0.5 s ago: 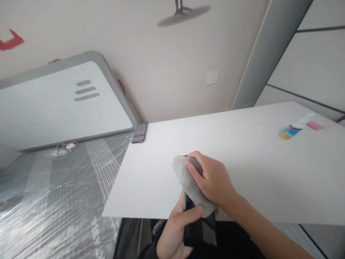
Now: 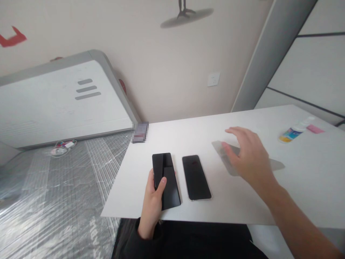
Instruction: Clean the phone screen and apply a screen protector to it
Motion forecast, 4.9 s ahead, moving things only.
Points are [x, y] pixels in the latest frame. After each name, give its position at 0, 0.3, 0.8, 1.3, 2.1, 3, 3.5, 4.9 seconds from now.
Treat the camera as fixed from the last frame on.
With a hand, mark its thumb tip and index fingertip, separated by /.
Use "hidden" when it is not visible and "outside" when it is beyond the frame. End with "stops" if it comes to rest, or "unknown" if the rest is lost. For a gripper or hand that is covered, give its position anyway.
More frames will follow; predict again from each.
black smartphone: [166, 181] [170, 177] [174, 176] [172, 178] [172, 174] stops
lilac smartphone: [196, 177] [196, 177] [196, 177] [192, 181] [211, 193] [188, 214] [183, 221] [175, 206]
clear phone case: hidden hidden hidden hidden [217, 192] [192, 218] [189, 224] [181, 200]
left hand: [165, 174]/[161, 164] [169, 173]/[164, 162] [170, 173]/[165, 159] [180, 179]/[178, 164] [223, 224]/[212, 184] [178, 207]/[191, 188] [179, 214]/[189, 195] [162, 195]/[172, 174]
right hand: [224, 141]/[224, 132] [202, 173]/[200, 169] [217, 182]/[218, 193] [203, 177]/[203, 164] [224, 166]/[222, 173] [211, 221]/[196, 204] [205, 232]/[189, 216] [201, 223]/[185, 197]

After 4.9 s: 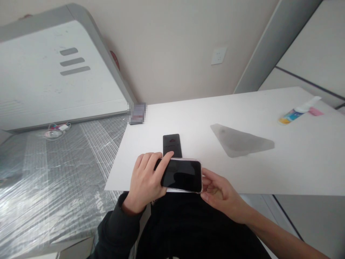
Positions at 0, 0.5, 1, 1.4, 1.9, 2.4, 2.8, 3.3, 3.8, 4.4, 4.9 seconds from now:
lilac smartphone: [178, 175] [182, 170] [183, 171] [183, 173] [183, 173] [183, 179] [187, 186] [168, 176] [152, 166] [178, 192] [208, 192]
clear phone case: [180, 176] [182, 170] [184, 171] [184, 173] [184, 173] [185, 179] [190, 184] [186, 172] [201, 148] stops
gray cleaning wipe: [240, 142] [240, 142] [240, 142] [240, 142] [240, 142] [240, 142] [240, 142] [240, 142] [240, 142] [244, 133] [265, 167]
left hand: [162, 172]/[171, 153] [164, 171]/[173, 152] [164, 174]/[174, 153] [162, 174]/[174, 153] [163, 176]/[176, 154] [173, 180]/[181, 154] [202, 217]/[189, 160] unknown
right hand: [199, 193]/[184, 173] [198, 183]/[188, 169] [201, 185]/[191, 171] [200, 187]/[190, 174] [200, 190]/[193, 183] [204, 190]/[191, 178] [206, 187]/[198, 187] [205, 168]/[196, 167] [209, 130]/[205, 128] [244, 130]/[243, 138] [262, 144]/[242, 152]

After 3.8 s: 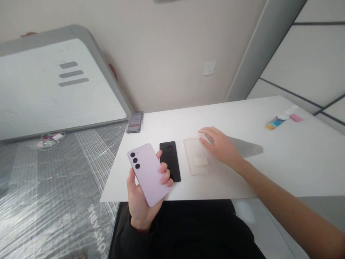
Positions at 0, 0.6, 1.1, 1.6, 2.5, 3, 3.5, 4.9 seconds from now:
lilac smartphone: [149, 174] [176, 200] [204, 199] [186, 183] [179, 179] [185, 180] [196, 179] [182, 171]
gray cleaning wipe: [241, 147] [231, 141] [243, 169] [187, 200] [179, 181] [184, 180] [196, 174] [178, 165]
left hand: [136, 163]/[160, 153] [174, 183]/[177, 175] [194, 177]/[215, 182] [166, 162]/[195, 153] [162, 157]/[184, 150] [167, 156]/[198, 148] [178, 157]/[208, 150] [166, 152]/[183, 142]
right hand: [204, 137]/[200, 135] [235, 137]/[236, 144] [250, 151]/[233, 158] [187, 211]/[178, 180] [182, 184]/[180, 160] [186, 181]/[198, 151] [195, 181]/[206, 152] [178, 161]/[182, 136]

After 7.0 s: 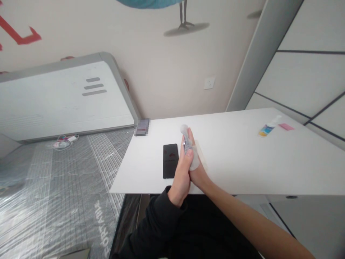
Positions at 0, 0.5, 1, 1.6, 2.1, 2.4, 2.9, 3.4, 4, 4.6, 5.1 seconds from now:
lilac smartphone: hidden [185, 154] [180, 156] [177, 159] [188, 162] [189, 160] [192, 160] [187, 164] [184, 161] [180, 160] [198, 174]
gray cleaning wipe: [190, 149] [191, 156] [195, 158] [199, 160] [197, 165] [196, 167] [196, 171] [191, 166] [195, 156] [190, 152] [191, 150]
right hand: [176, 155]/[178, 137] [173, 154]/[171, 137] unknown

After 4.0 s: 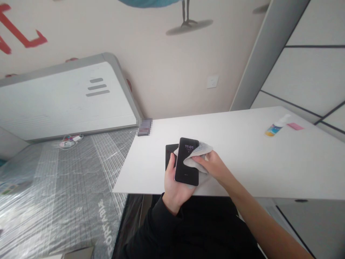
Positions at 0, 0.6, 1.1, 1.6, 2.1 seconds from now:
lilac smartphone: [187, 161] [183, 161] [202, 176] [206, 172] hidden
gray cleaning wipe: [198, 156] [192, 153] [194, 150] [211, 170] hidden
left hand: [175, 152]/[189, 149] [176, 155]/[181, 153] [198, 167]/[200, 147] [209, 167]/[209, 145] unknown
right hand: [190, 154]/[191, 148] [212, 149]/[207, 143] [204, 151]/[189, 144] [208, 156]/[196, 149] unknown

